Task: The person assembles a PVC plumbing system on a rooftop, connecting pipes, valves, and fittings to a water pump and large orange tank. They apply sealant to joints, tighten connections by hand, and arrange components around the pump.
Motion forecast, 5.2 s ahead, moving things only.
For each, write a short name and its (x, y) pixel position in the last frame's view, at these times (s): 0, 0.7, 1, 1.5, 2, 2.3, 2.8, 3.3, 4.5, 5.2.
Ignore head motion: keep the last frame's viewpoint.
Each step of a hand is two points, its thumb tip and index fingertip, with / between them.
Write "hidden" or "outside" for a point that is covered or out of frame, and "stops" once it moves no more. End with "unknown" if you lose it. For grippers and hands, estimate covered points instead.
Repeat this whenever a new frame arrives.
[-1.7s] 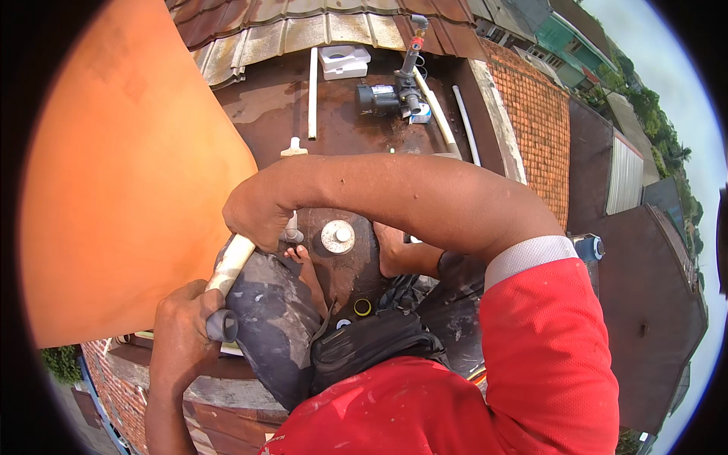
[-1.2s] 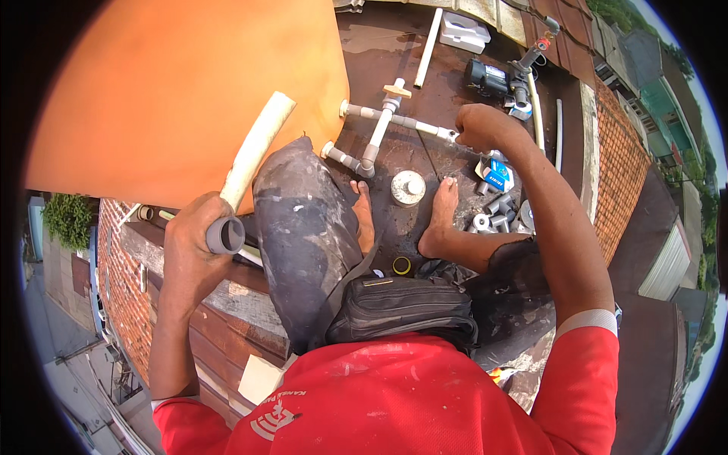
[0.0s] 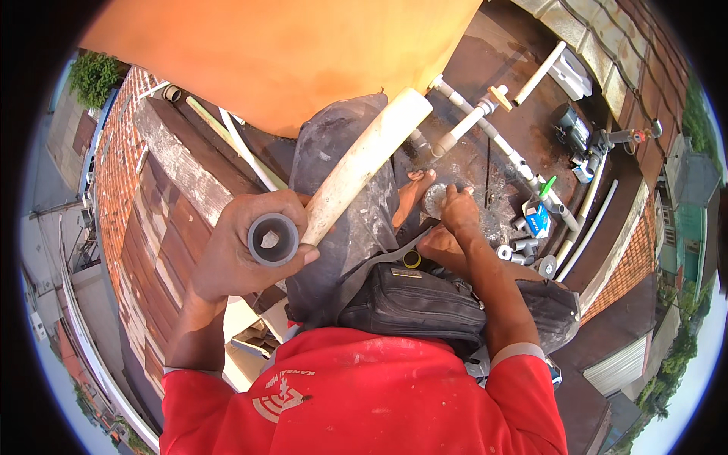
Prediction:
short cream PVC pipe: (364, 163) (399, 55) (486, 49) (545, 81) (555, 76) (529, 70) (519, 62) (515, 71) (503, 70) (512, 55)
gray PVC socket fitting: (273, 239) (321, 173) (403, 113) (472, 111) (482, 110) (469, 110) (466, 104) (466, 111) (451, 96) (458, 94)
white glue cap with applicator brush: (447, 199) (474, 212) (503, 214) (581, 178) (587, 171) (563, 182) (460, 207) (451, 206) (537, 128) (535, 121)
left hand: (307, 258)/(288, 246) (327, 146)/(315, 136) (395, 114)/(406, 89) (455, 124)/(483, 105) (455, 108)/(493, 94) (442, 98)/(477, 82) (423, 96)/(462, 76) (424, 98)/(458, 87) (443, 102)/(453, 90) (440, 89)/(459, 77)
right hand: (444, 201)/(452, 193) (465, 214)/(475, 212) (516, 214)/(509, 212) (553, 193)/(583, 160) (547, 186)/(599, 157) (542, 200)/(570, 177) (458, 215)/(464, 196) (449, 212)/(455, 200) (538, 136)/(539, 122) (523, 138)/(535, 113)

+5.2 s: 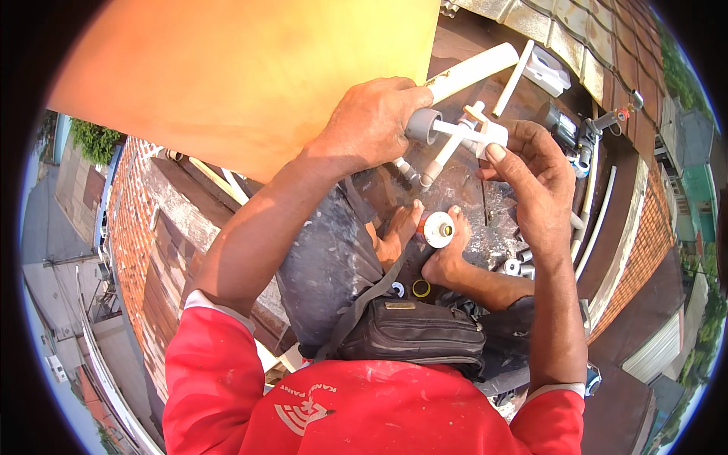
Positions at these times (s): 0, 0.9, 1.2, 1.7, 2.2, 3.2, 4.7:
short cream PVC pipe: (466, 73) (453, 101) (454, 112) (444, 121) (455, 111) (464, 118) (463, 100)
gray PVC socket fitting: (423, 125) (426, 145) (428, 153) (404, 148) (407, 137) (410, 158) (384, 101)
white glue cap with applicator brush: (485, 136) (452, 235) (449, 231) (509, 202) (532, 133) (555, 112) (533, 100)
left hand: (406, 124)/(420, 108) (391, 136)/(414, 125) (400, 141)/(414, 134) (383, 156)/(397, 145) (404, 152)/(413, 139) (396, 142)/(412, 132) (422, 145)/(406, 126)
right hand: (486, 155)/(495, 125) (452, 238)/(456, 220) (452, 237)/(454, 223) (519, 205)/(515, 203) (535, 140)/(535, 135) (567, 109)/(564, 98) (551, 97)/(535, 94)

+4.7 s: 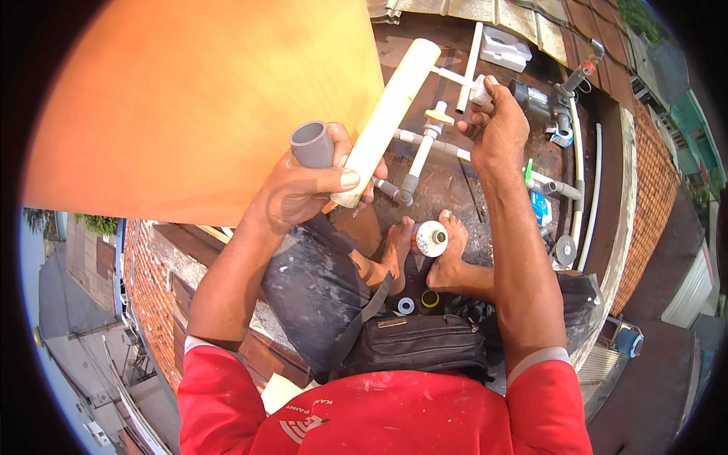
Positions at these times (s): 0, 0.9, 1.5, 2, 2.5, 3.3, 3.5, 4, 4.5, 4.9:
short cream PVC pipe: (387, 119) (367, 126) (377, 125) (373, 116) (372, 115) (375, 116) (373, 119) (379, 122) (394, 123) (432, 114)
gray PVC socket fitting: (313, 148) (312, 139) (318, 140) (309, 140) (311, 140) (314, 142) (313, 144) (319, 142) (341, 154) (362, 161)
white glue cap with applicator brush: (475, 88) (449, 235) (463, 239) (460, 95) (476, 63) (481, 65) (475, 95) (450, 238) (432, 235) (433, 237)
left hand: (357, 178)/(342, 162) (351, 157)/(338, 150) (355, 162)/(342, 154) (347, 160)/(337, 152) (350, 160)/(338, 151) (356, 163)/(346, 153) (354, 163)/(344, 153) (359, 167)/(347, 156) (375, 182)/(382, 151) (385, 185)/(387, 153)
right hand: (492, 78)/(477, 81) (446, 236)/(453, 223) (461, 241)/(468, 234) (479, 108)/(470, 96) (487, 60)/(486, 63) (493, 57)/(484, 66) (490, 92)/(480, 100) (448, 237)/(459, 223) (429, 221)/(447, 205) (417, 146)/(422, 134)

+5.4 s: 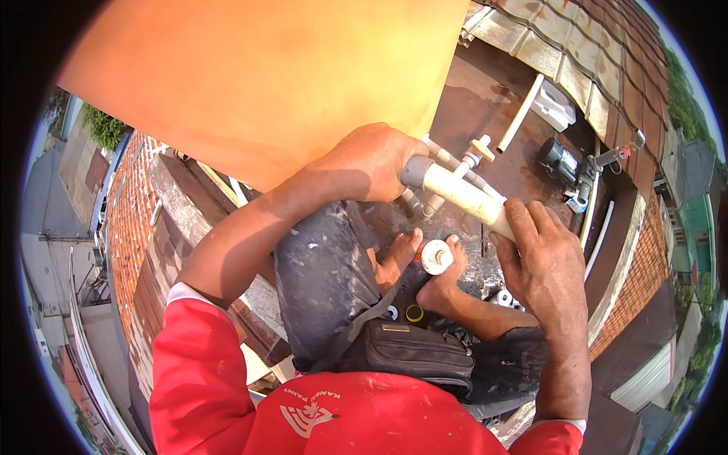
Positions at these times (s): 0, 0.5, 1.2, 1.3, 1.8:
gray PVC socket fitting: (416, 172) (434, 172) (444, 180) (439, 179) (431, 176)
left hand: (401, 185)/(410, 170) (413, 167)/(430, 152) (425, 173)/(443, 162) (425, 171)/(441, 162) (418, 168)/(430, 163)
right hand: (502, 240)/(512, 205) (493, 243)/(509, 234) (482, 228)/(506, 230) (476, 227)/(498, 229) (470, 240)/(489, 231)

